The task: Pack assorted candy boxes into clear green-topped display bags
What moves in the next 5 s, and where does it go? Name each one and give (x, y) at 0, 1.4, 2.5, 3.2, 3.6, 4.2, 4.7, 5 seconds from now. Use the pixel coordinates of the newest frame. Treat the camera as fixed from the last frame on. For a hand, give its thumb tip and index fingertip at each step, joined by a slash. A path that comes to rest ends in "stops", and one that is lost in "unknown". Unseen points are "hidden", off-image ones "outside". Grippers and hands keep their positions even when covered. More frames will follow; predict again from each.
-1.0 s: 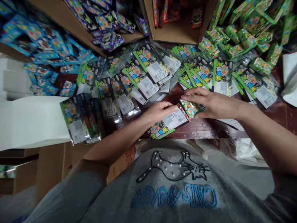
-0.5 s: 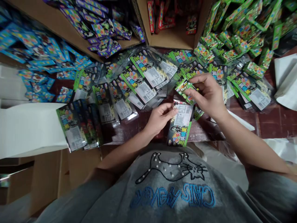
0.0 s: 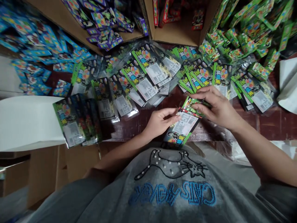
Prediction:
clear green-topped display bag: (181, 128) (177, 130) (173, 128) (183, 128) (180, 125) (175, 118) stops
green candy box: (192, 105) (181, 105) hidden hidden hidden hidden hidden hidden
white sticker sheet: (238, 122) (238, 122) (238, 122) (238, 122) (238, 120) (249, 125) (256, 118) (239, 110)
left hand: (181, 118)/(181, 112) (176, 121)/(174, 112) (170, 111)/(170, 110) (184, 110)/(180, 110) (181, 105)/(180, 104) (233, 118)/(233, 107) (233, 102)/(218, 105) (223, 102)/(214, 98)
right hand: (192, 108)/(187, 98) (182, 109)/(179, 98) (183, 118)/(181, 111) (194, 112)/(191, 112) (223, 126)/(234, 112) (262, 123)/(254, 125) (257, 113)/(248, 107) (268, 107)/(267, 106)

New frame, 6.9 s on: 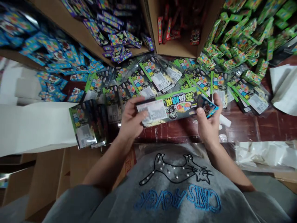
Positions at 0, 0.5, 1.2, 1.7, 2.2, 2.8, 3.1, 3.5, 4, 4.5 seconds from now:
clear green-topped display bag: (169, 107) (167, 125) (172, 125) (177, 126) (180, 131) (169, 130) (166, 132) (165, 134) stops
blue candy box: (208, 107) (178, 102) (173, 100) (177, 106) hidden hidden hidden hidden hidden hidden
left hand: (148, 110)/(141, 99) (167, 126)/(165, 117) (174, 122)/(171, 117) (178, 125)/(175, 121) (178, 124)/(177, 124) (166, 127)/(159, 112) (161, 119)/(160, 118) (162, 120)/(162, 119) (161, 121)/(162, 118) (163, 122)/(164, 115)
right hand: (199, 111)/(217, 92) (182, 114)/(185, 78) (184, 106)/(188, 68) (183, 110)/(178, 72) (179, 118)/(162, 96) (182, 119)/(194, 100) (177, 123)/(189, 105) (174, 122)/(191, 94) (175, 121)/(186, 87) (178, 121)/(186, 90)

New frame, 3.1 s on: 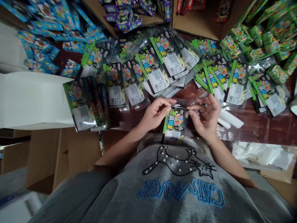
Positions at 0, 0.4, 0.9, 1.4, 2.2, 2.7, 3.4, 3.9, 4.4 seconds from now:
clear green-topped display bag: (175, 124) (174, 126) (173, 124) (173, 125) (172, 129) (170, 127) (83, 104) hidden hidden
stack of filled display bags: (86, 104) (86, 104) (86, 104) (86, 104) (86, 104) (86, 104) (86, 104) (73, 117) (104, 117)
left hand: (171, 109)/(169, 108) (173, 110)/(171, 109) (173, 111)/(172, 107) (173, 112)/(175, 105) (173, 110)/(176, 111) (173, 111)/(175, 109) (105, 126)/(46, 128) (106, 140)/(69, 135) (122, 137)/(93, 120)
right hand: (189, 115)/(209, 96) (187, 114)/(215, 83) (189, 113)/(212, 73) (194, 114)/(215, 77) (181, 112)/(183, 110) (178, 111)/(178, 105) (63, 74)/(70, 74) (56, 93)/(75, 90) (132, 112)/(106, 100)

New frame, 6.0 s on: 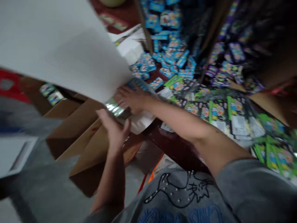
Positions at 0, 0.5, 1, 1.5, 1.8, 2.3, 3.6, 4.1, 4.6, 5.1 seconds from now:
stack of filled display bags: (128, 99) (130, 99) (134, 99) stops
clear green-topped display bag: hidden hidden hidden (283, 180) (275, 195) (239, 170) (235, 181) stops
blue candy box: hidden hidden hidden hidden hidden hidden (200, 100) (246, 176) (234, 170) (242, 167)
purple candy box: hidden hidden hidden hidden hidden hidden (285, 143) (256, 190) (253, 188) (253, 175)
right hand: (131, 108)/(119, 96) (207, 109)/(220, 92) (286, 138)/(277, 136) (277, 166)/(283, 154) (275, 196)/(274, 198) (244, 163)/(239, 161) (272, 144)/(285, 151) (262, 206)/(270, 203) (250, 197)/(273, 183) (253, 194)/(281, 178)

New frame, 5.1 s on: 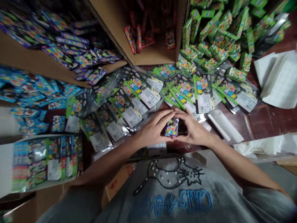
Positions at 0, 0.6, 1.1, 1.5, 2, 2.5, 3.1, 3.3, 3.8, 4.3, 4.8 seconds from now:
clear green-topped display bag: (153, 149) (153, 149) (153, 149) (153, 149) (153, 149) (147, 151) (143, 155) (143, 154) (149, 153) (150, 151) (150, 148)
blue candy box: (167, 127) (168, 126) (168, 125) (168, 125) (168, 125) (168, 124) (169, 145) (170, 142) (169, 145) hidden hidden
purple candy box: (173, 127) (187, 133) (179, 127) (179, 127) hidden hidden (178, 144) (180, 140) (175, 145) (175, 142) (174, 141)
green candy box: hidden hidden (196, 136) (200, 134) (206, 132) stops
red candy box: (170, 40) (170, 40) (178, 68) (185, 94) (195, 133) (190, 135) (183, 137) (183, 137) (183, 137) hidden hidden
left hand: (171, 138)/(172, 111) (186, 142)/(193, 122) (170, 66)/(172, 54) (170, 43)/(163, 30) (195, 127)/(198, 119) (153, 157)/(150, 137) (151, 158)/(149, 138) (152, 159)/(151, 139) (155, 157)/(153, 137) (156, 157)/(157, 137) (157, 153)/(155, 135)
right hand: (175, 142)/(175, 117) (212, 41)/(221, 36) (204, 144)/(195, 143) (197, 143)/(200, 127) (205, 144)/(210, 121) (170, 137)/(166, 119) (173, 157)/(162, 139) (175, 154)/(164, 135) (173, 161)/(164, 138) (176, 154)/(168, 136) (174, 153)/(170, 133)

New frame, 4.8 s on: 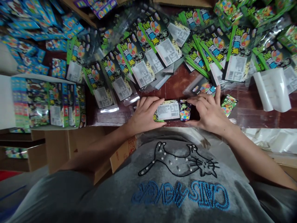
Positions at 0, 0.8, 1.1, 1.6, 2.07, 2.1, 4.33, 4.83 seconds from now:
clear green-topped display bag: (159, 110) (161, 111) (163, 110) (165, 109) (169, 109) (169, 109) (200, 103) (200, 104)
green candy box: (228, 105) (228, 105) (228, 105) (228, 105) (230, 107) (229, 107) (222, 68) (218, 77)
left hand: (163, 121)/(165, 100) (164, 122)/(168, 101) (166, 121)/(169, 99) (168, 118)/(171, 98) (175, 121)/(184, 105) (175, 121)/(184, 105) (201, 92)/(200, 75) (200, 95)/(193, 85)
right hand: (184, 121)/(184, 98) (187, 132)/(186, 101) (195, 116)/(189, 100) (186, 122)/(188, 95) (205, 122)/(221, 90) (210, 120)/(224, 91) (226, 75)/(229, 59) (225, 81)/(220, 66)

